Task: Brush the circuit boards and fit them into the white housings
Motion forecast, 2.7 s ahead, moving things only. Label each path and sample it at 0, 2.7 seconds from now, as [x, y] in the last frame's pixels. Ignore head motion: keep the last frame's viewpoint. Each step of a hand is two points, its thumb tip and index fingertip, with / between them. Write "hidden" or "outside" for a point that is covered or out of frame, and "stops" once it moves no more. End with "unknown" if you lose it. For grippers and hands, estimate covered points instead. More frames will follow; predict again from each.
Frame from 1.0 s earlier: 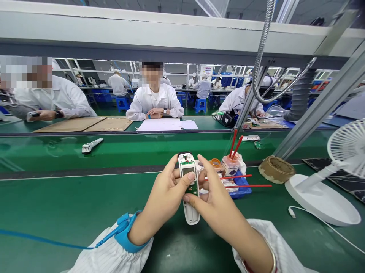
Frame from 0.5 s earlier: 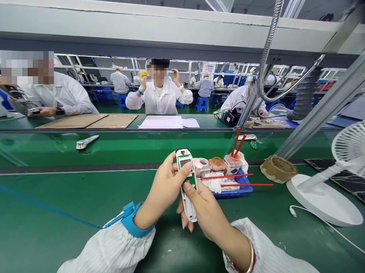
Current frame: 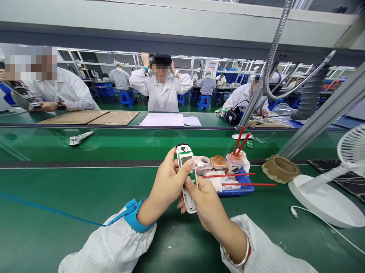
white housing with fitted circuit board: [187, 178] [171, 136]
white housing with wired green circuit board: [242, 136] [195, 140]
long red-handled brush: [227, 175] [304, 166]
left hand: [194, 160]/[188, 154] [200, 138]/[199, 133]
right hand: [184, 175]/[180, 185] [312, 174]/[307, 174]

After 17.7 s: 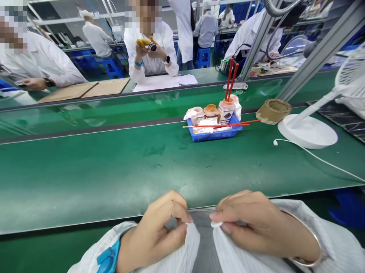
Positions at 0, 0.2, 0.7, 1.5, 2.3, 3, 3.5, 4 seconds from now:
left hand: [183, 222]/[191, 225] [192, 229]/[201, 235] [187, 260]/[177, 256] [199, 242]/[200, 239] [203, 250]/[209, 250] [202, 271]/[210, 250] [195, 256]/[202, 248] [194, 268]/[208, 258]
right hand: [223, 225]/[211, 226] [218, 225]/[207, 224] [208, 237]/[201, 237] [215, 245]/[209, 244] [217, 267]/[209, 255] [210, 259]/[208, 251] [207, 259]/[205, 249] unknown

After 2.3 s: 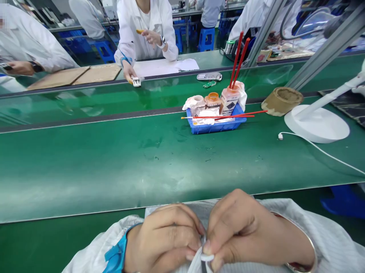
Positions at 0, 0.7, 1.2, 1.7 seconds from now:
left hand: [198, 259]/[204, 256] outside/[206, 257] [189, 264]/[197, 252] [188, 272]/[204, 261]
right hand: outside/[204, 261] [205, 266]/[204, 258] [203, 265]/[201, 253] unknown

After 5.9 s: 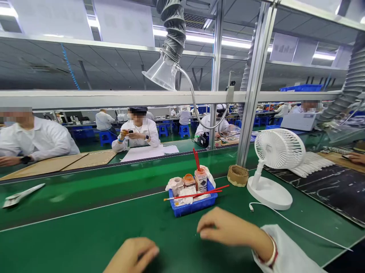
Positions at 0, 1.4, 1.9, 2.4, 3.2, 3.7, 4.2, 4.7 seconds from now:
long red-handled brush: [193, 196] hidden hidden hidden [187, 166] [191, 170] stops
left hand: [158, 237]/[156, 248] [151, 193]/[154, 202] [151, 196]/[155, 205] [150, 199]/[156, 198] [150, 202]/[157, 201] stops

